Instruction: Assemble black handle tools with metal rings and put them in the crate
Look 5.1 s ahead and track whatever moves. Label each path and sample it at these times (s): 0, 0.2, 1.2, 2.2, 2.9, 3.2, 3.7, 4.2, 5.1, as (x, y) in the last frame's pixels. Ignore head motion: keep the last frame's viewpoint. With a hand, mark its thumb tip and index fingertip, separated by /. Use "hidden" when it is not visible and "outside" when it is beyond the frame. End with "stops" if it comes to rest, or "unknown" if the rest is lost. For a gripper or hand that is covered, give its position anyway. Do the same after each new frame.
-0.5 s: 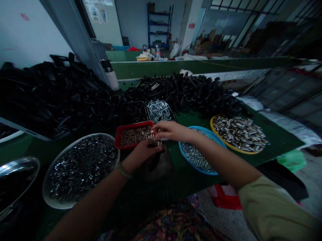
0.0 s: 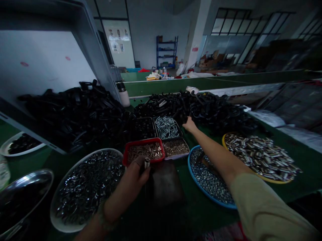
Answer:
black curved clamp bracket: (143, 167) (147, 169) (161, 186) (157, 190) stops
silver metal sleeve: (147, 164) (150, 167) (166, 182) (165, 185) hidden hidden hidden hidden hidden
black lever handle: (190, 119) (189, 134) (171, 200) (162, 180) (162, 180) (162, 180) (162, 178) stops
left hand: (149, 167)/(151, 161) (152, 170)/(154, 166) (167, 193)/(167, 191) (146, 149)/(149, 147) (152, 177)/(154, 169) (154, 184)/(158, 177) (155, 196)/(158, 184) stops
right hand: (184, 124)/(185, 118) (188, 127)/(186, 123) (168, 184)/(169, 198) (155, 148)/(153, 147) (170, 166)/(166, 162) (177, 174)/(173, 175) (169, 177)/(169, 178) (167, 176)/(168, 179) (165, 179)/(167, 179)

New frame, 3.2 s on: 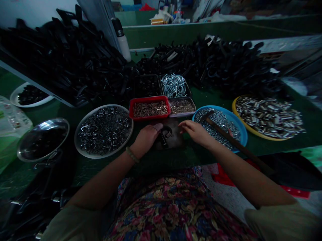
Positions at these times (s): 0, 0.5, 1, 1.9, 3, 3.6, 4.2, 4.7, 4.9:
black lever handle: (168, 131) (167, 129) (167, 129) (166, 129) (173, 137) (173, 136) (174, 138) stops
left hand: (160, 132)/(163, 128) (160, 141)/(163, 133) (159, 141)/(163, 133) (159, 141)/(163, 133) (178, 103)/(177, 106) (179, 101)/(179, 103) (164, 126)/(166, 127) (167, 132)/(165, 132) (166, 134)/(168, 132)
right hand: (182, 126)/(177, 127) (174, 128)/(173, 129) (171, 128)/(172, 130) (170, 130)/(171, 131) (182, 106)/(182, 106) (174, 121)/(172, 121) (170, 122)/(170, 123) (172, 125)/(171, 125) (172, 126)/(169, 125)

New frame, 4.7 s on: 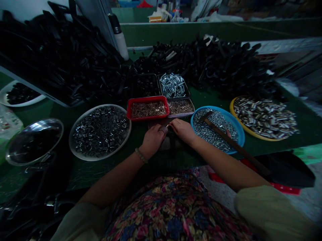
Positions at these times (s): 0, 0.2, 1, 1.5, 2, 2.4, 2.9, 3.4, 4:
wooden-handled hammer: (229, 141) (229, 141) (229, 139) (197, 139) (191, 140) (187, 146) (210, 141) (204, 145) (200, 145)
left hand: (166, 133)/(164, 133) (165, 136)/(167, 133) (166, 136)/(168, 133) (164, 140)/(167, 134) (165, 141)/(167, 134) (171, 105)/(171, 105) (179, 104)/(180, 104) (171, 133)/(169, 133) (168, 139)/(171, 136)
right hand: (170, 125)/(170, 126) (171, 127)/(168, 126) (215, 132)/(218, 129) (190, 135)/(184, 123) (187, 134)/(182, 124) (186, 146)/(180, 137) (207, 139)/(200, 132) (199, 140)/(194, 134) (196, 142)/(190, 134)

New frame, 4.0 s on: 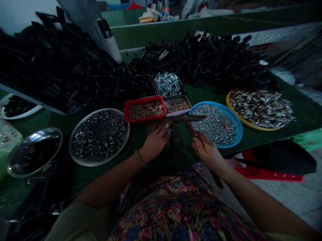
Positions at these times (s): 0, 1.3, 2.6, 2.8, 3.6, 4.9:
wooden-handled hammer: (198, 141) (226, 137) stops
black curved clamp bracket: (164, 133) (162, 132) (170, 119) (154, 134) hidden hidden
black lever handle: (174, 141) (174, 138) (185, 137) (167, 145) hidden hidden
left hand: (167, 138)/(169, 134) (55, 139)/(54, 139) (155, 147)/(159, 143) (163, 154)/(163, 143) unknown
right hand: (194, 138)/(188, 131) (169, 143)/(179, 145) (179, 142)/(176, 131) (162, 154)/(158, 146) (167, 88)/(171, 89) (166, 114)/(164, 110)

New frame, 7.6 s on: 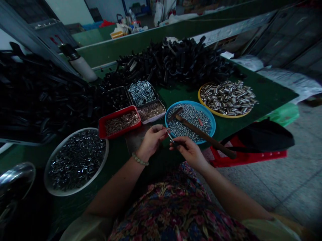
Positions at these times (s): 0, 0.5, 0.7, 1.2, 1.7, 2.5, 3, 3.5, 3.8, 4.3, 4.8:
silver threaded bolt: (170, 137) (151, 148) (149, 144) (145, 142) (150, 140) (145, 142) (147, 141) (147, 140) (149, 131) (139, 146) hidden
small black knob: (175, 145) (158, 153) (159, 145) (154, 144) (156, 143) (152, 146) (152, 145) (152, 145) (153, 137) (146, 151) (146, 160)
black curved clamp bracket: hidden hidden hidden hidden hidden hidden hidden hidden (94, 113) (128, 144) (132, 156)
left hand: (168, 129)/(165, 129) (150, 148)/(151, 143) (142, 144)/(141, 139) (139, 143)/(138, 145) (137, 137)/(139, 123) (140, 140)/(144, 136) (123, 130)/(136, 124) (91, 102)/(80, 95) (93, 106)/(89, 100) (135, 142)/(132, 136) (143, 163)/(136, 149)
right hand: (177, 146)/(173, 142) (160, 154)/(154, 151) (157, 146)/(154, 142) (153, 146)/(152, 139) (157, 144)/(156, 141) (151, 145)/(151, 143) (152, 145)/(150, 142) (151, 144)/(152, 141) (154, 138)/(152, 134) (150, 153)/(141, 150) (143, 163)/(146, 149)

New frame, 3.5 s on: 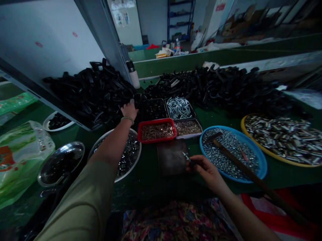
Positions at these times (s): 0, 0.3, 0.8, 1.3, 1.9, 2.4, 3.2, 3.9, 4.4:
wooden-handled hammer: (243, 169) (243, 169) (243, 169) (243, 169) (243, 169) (243, 169) (243, 169) (206, 167) (234, 161)
silver threaded bolt: (186, 157) (191, 149) (183, 162) hidden hidden hidden hidden hidden hidden
small black knob: (192, 164) (195, 156) (188, 170) (192, 180) hidden hidden hidden hidden hidden
black curved clamp bracket: hidden (142, 117) (173, 156) (176, 170) (166, 161) (171, 163) (172, 160) (173, 160) (175, 152)
left hand: (139, 107)/(134, 100) (143, 112)/(141, 106) (182, 157)/(177, 149) (190, 182)/(179, 164) (175, 170)/(166, 143) (173, 168)/(178, 157) (173, 167)/(171, 150) (172, 166)/(169, 149) (173, 155)/(176, 150)
right hand: (193, 163)/(190, 159) (196, 158)/(193, 153) (193, 173)/(184, 167) (193, 183)/(190, 168) (176, 159)/(179, 157) (164, 128)/(161, 129) (174, 155)/(173, 153) (189, 160)/(183, 150) (221, 149)/(222, 143)

